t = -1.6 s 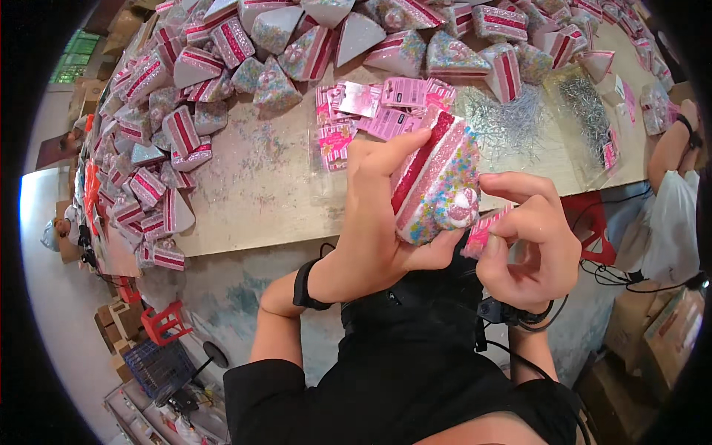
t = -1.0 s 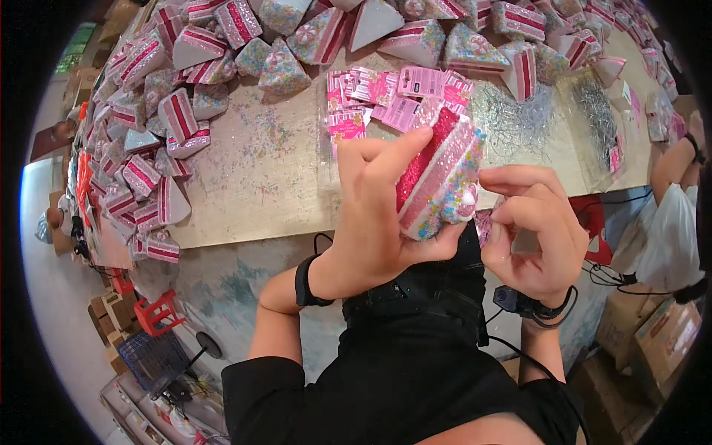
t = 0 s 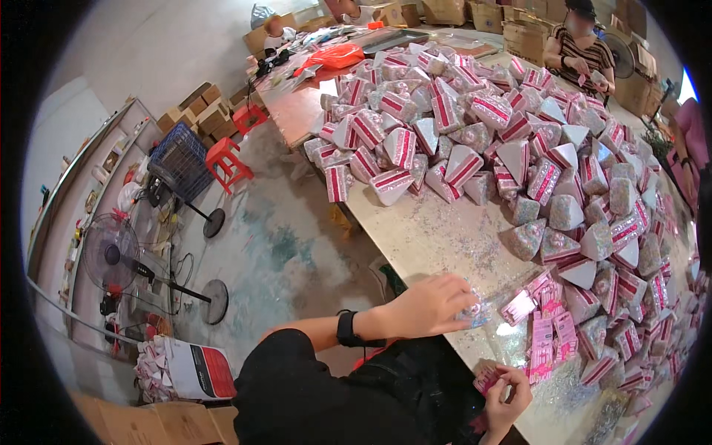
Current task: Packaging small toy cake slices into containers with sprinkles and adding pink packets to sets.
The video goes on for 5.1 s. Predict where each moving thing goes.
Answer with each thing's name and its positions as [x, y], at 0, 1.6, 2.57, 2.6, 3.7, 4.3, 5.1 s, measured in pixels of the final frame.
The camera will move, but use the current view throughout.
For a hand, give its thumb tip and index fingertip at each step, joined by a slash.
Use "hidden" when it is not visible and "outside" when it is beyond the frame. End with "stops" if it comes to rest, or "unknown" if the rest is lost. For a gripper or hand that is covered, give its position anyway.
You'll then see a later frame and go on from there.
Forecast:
glittery toy cake slice with sprinkles: [472, 309] [478, 311] [474, 323] [474, 325] [472, 341] [479, 322] [476, 327]
pink printed packet tag: [486, 379] [486, 380] hidden hidden hidden [493, 397] hidden
left hand: [470, 325]/[474, 300] [452, 332]/[463, 323] [459, 342]/[480, 293] [460, 343]/[481, 296] [465, 352]/[480, 324] [468, 321]/[478, 311] [465, 323]/[468, 316]
right hand: [500, 382]/[503, 378] [487, 382]/[497, 377] [481, 372]/[491, 367] [480, 370]/[491, 366] [481, 368]/[491, 363] [486, 380]/[496, 375] [473, 375]/[485, 370]

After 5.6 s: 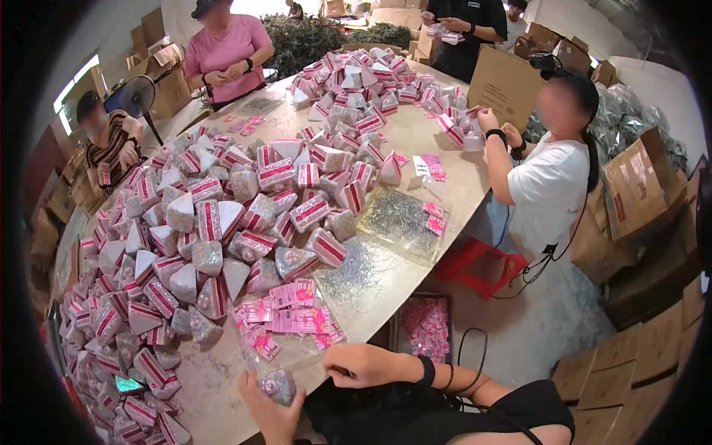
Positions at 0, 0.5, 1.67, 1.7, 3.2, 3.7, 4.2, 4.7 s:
glittery toy cake slice with sprinkles: [277, 387] [316, 376] [326, 384] [327, 383] [368, 411] [371, 405] [370, 397] [332, 389]
pink printed packet tag: hidden [378, 366] hidden hidden hidden hidden hidden [342, 366]
left hand: [298, 391]/[255, 375] [341, 372]/[291, 368] [343, 390]/[336, 377] [344, 391]/[337, 376] [379, 426]/[370, 395] [383, 421]/[371, 389] [382, 411]/[380, 384] [354, 400]/[332, 386]
right hand: [333, 377]/[328, 368] [353, 365]/[350, 362] [372, 386]/[364, 382] [373, 387]/[366, 380] [392, 403]/[384, 396] [389, 397]/[378, 394] [384, 401]/[389, 393] [351, 384]/[351, 382]

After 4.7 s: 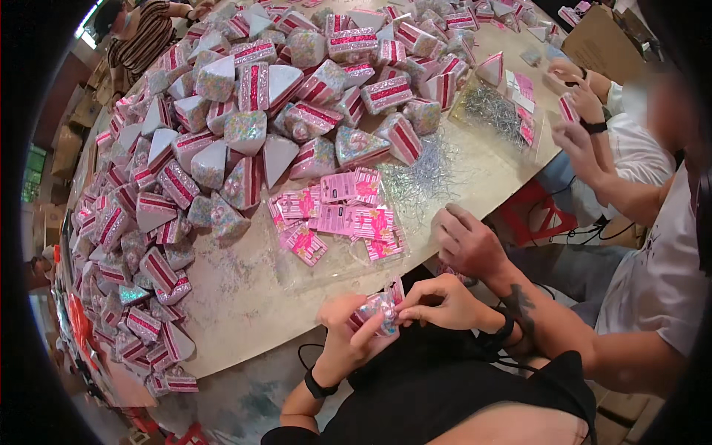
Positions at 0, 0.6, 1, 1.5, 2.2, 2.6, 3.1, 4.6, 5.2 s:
glittery toy cake slice with sprinkles: [376, 316] [310, 292] hidden hidden hidden hidden hidden hidden hidden
glittery toy cake slice with sprinkles: [158, 270] [158, 270] [156, 264] [142, 305] [255, 311] [257, 292] [248, 283] stops
pink printed packet tag: hidden hidden hidden hidden hidden hidden [367, 262] [335, 247] [357, 269]
left hand: [393, 330]/[383, 316] [344, 327]/[302, 302] [181, 258]/[141, 243] [152, 291]/[127, 301] [245, 313]/[221, 306] [263, 291]/[235, 290] [265, 284]/[230, 281] [333, 276]/[332, 268] [368, 291]/[342, 264]
right hand: [403, 316]/[401, 313] [330, 310]/[334, 280] [415, 183]/[420, 168] [425, 157]/[422, 146] [450, 131]/[443, 119] [383, 149]/[371, 142] [358, 241]/[351, 237] [368, 228]/[361, 232] [368, 260]/[371, 257]

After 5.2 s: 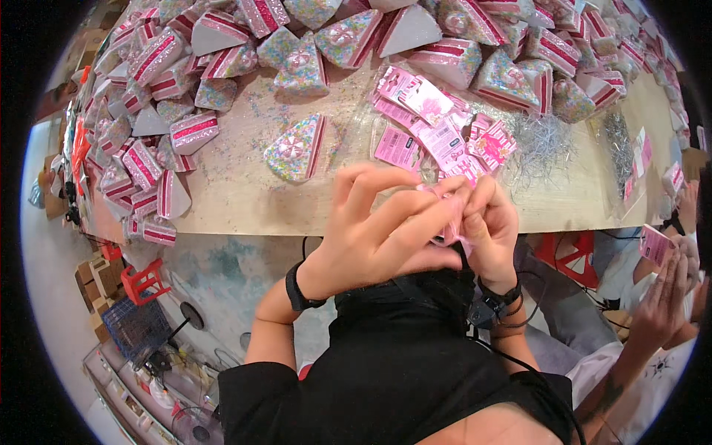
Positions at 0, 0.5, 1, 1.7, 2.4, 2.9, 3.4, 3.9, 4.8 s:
glittery toy cake slice with sprinkles: [296, 149] [296, 149] [296, 149] [296, 149] [296, 149] [365, 206] [380, 208] [383, 201] [399, 222]
pink printed packet tag: [451, 217] [440, 197] [440, 262] [410, 285] [440, 252] [426, 222] [436, 225] [436, 234] [476, 280]
left hand: [443, 245]/[448, 207] [431, 245]/[444, 228] [415, 252]/[432, 241] [388, 264]/[374, 254] [342, 188]/[287, 146] [406, 236]/[340, 197] [418, 239]/[358, 199] [392, 219]/[375, 206] [400, 247]/[397, 216]
right hand: [469, 216]/[469, 211] [463, 228]/[461, 222] [446, 227]/[439, 217] [395, 264]/[384, 253] [414, 254]/[413, 249] [438, 237]/[420, 238] [451, 242]/[430, 239] [453, 247]/[439, 243] [434, 284]/[441, 258]

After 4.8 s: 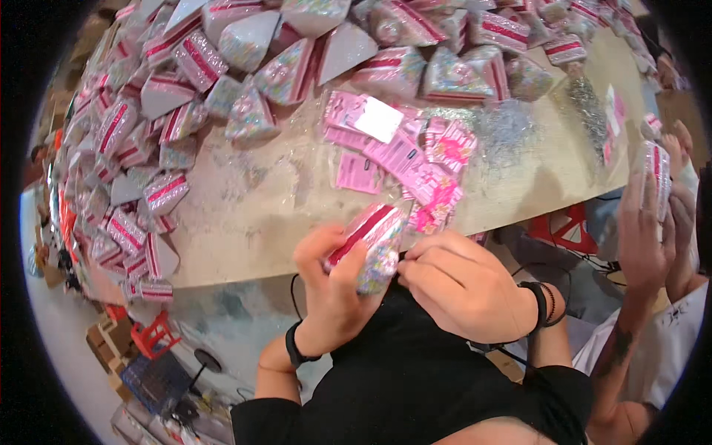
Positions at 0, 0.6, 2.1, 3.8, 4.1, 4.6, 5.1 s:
glittery toy cake slice with sprinkles: [368, 247] [406, 238] hidden hidden hidden hidden hidden
glittery toy cake slice with sprinkles: [250, 113] [250, 113] [245, 116] [363, 190] [344, 169] [343, 158] [353, 166]
pink printed packet tag: [454, 289] [480, 305] hidden hidden hidden hidden hidden
pink printed packet tag: hidden hidden hidden [422, 224] [422, 224] [423, 221] [404, 220]
left hand: [379, 267]/[363, 243] [410, 266]/[400, 252] [253, 147]/[222, 110] [380, 234]/[377, 190] [372, 210]/[366, 175] [368, 199]/[376, 179] [376, 217]/[388, 190]
right hand: [415, 299]/[414, 275] [432, 289]/[447, 282] [495, 165]/[517, 137] [457, 180]/[460, 167] [464, 185]/[464, 171] [431, 231]/[424, 211] [406, 217]/[398, 207]

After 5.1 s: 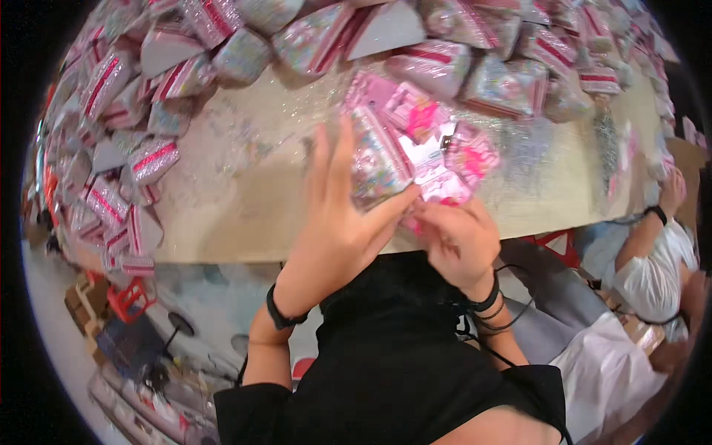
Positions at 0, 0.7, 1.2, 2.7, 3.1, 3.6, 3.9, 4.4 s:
glittery toy cake slice with sprinkles: [376, 158] [383, 157] [383, 157] [383, 157] [383, 157] [383, 157] [387, 150] [399, 167]
pink printed packet tag: [416, 218] [374, 209] [385, 262] hidden hidden hidden [462, 214] [461, 216]
left hand: [393, 215]/[411, 190] [389, 217]/[391, 206] [379, 242]/[374, 241] [413, 270]/[409, 264] [409, 278]/[397, 272] [398, 250]/[384, 236] [397, 195]/[358, 134] [415, 212]/[375, 161]
right hand: [423, 219]/[420, 210] [409, 227]/[414, 207] [402, 249]/[399, 242] [434, 281]/[437, 280] [414, 271]/[415, 267] [416, 253]/[419, 254] [440, 209]/[449, 210] [442, 214]/[442, 210]

